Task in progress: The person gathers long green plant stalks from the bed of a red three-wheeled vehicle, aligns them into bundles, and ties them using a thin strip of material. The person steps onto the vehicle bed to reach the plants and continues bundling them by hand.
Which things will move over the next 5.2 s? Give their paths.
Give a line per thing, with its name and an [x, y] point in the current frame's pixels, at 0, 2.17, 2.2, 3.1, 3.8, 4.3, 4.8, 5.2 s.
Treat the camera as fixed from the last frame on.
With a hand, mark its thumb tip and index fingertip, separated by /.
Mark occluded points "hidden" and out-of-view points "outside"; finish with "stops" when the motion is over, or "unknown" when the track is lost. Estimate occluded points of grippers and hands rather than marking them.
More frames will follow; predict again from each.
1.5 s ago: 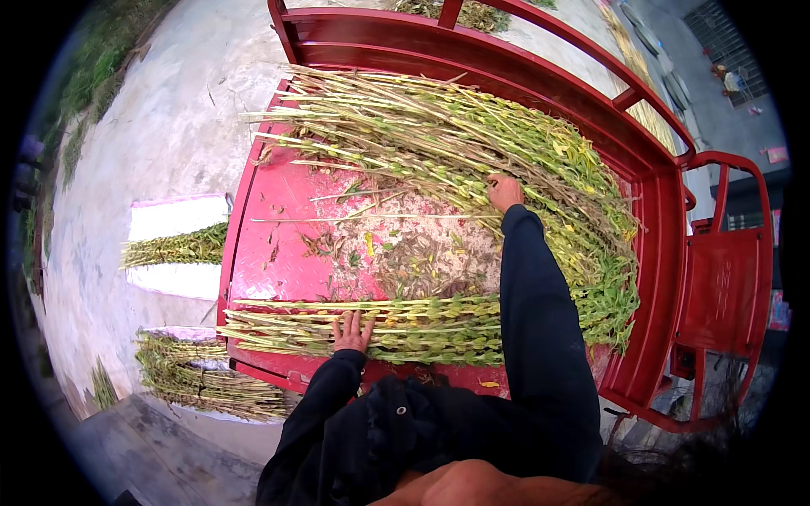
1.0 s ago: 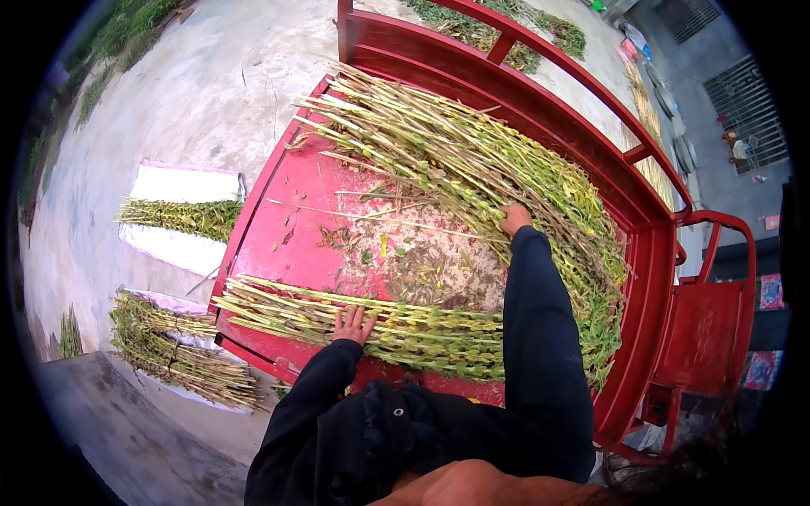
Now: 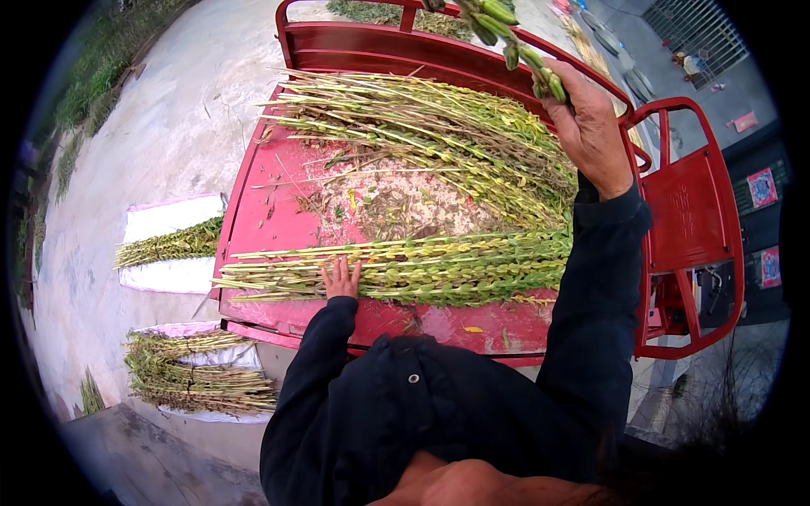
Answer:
handful of dry brownish stalks: [430, 126] [416, 106] [416, 96] [405, 115] stops
left hand: [349, 278]/[357, 261] [362, 279]/[371, 266] [363, 279]/[371, 265] [364, 278]/[371, 265] [361, 281]/[370, 264] [362, 285]/[370, 261] [362, 289]/[363, 255] [303, 383]/[281, 381]
right hand: [549, 98]/[541, 68] [465, 129]/[464, 121] [468, 122]/[467, 113] [438, 156]/[442, 126] [436, 159]/[443, 126] [437, 281]/[447, 254] [440, 275]/[451, 251] [445, 331]/[450, 321]

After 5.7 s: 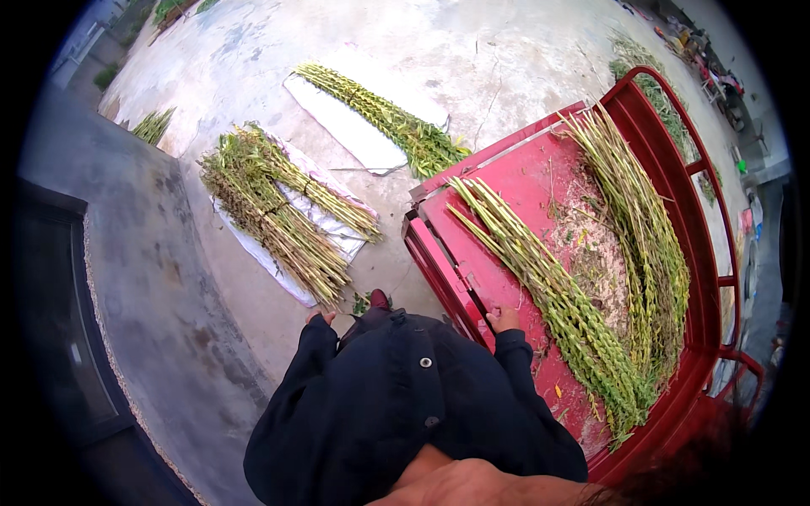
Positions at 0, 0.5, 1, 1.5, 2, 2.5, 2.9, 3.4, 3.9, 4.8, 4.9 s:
thin yellowish stalk: hidden hidden hidden hidden hidden hidden [643, 218] [630, 232] [613, 221] stops
long pale green stalk: hidden hidden hidden hidden hidden hidden hidden hidden [624, 203] [617, 222] [612, 223]
left hand: [335, 313]/[320, 310] [294, 292]/[295, 300] [283, 205]/[284, 209] [322, 121]/[319, 123] [357, 93]/[355, 94] [441, 69]/[439, 69] [544, 70]/[547, 71] [581, 104]/[583, 110] [578, 136]/[578, 142] [620, 136]/[615, 139] [625, 135]/[621, 137]
right hand: [490, 316]/[499, 307] [450, 253]/[462, 244] [435, 234]/[461, 227] [425, 250]/[442, 263] [442, 202]/[444, 217] [581, 176]/[582, 199] [598, 185]/[604, 206] [575, 217]/[576, 225] [582, 162]/[575, 180] [590, 167]/[588, 171] [581, 173]/[579, 177]

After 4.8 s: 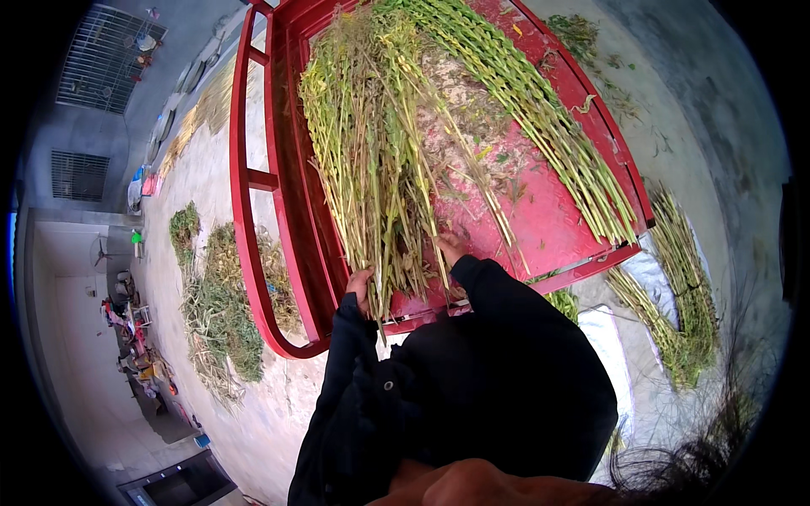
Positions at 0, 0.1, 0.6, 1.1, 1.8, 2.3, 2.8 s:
small bunch of green stalks: [358, 177] [356, 183] [344, 182] [341, 191] [332, 182] [323, 182] [362, 179]
long pale green stalk: [418, 164] [420, 168] [449, 152] [439, 172] [420, 151] [426, 157] [441, 158]
left hand: [370, 273]/[376, 272] [357, 274]/[365, 274] [338, 274]/[346, 277] [347, 276]/[346, 276] [298, 258]/[303, 253] [287, 251]/[297, 244] [396, 267]/[384, 253]
right hand: [434, 242]/[433, 239] [446, 238]/[446, 237] [484, 234]/[492, 228] [371, 258]/[390, 247] [409, 231]/[427, 211] [441, 228]/[441, 226] [467, 224]/[473, 215]

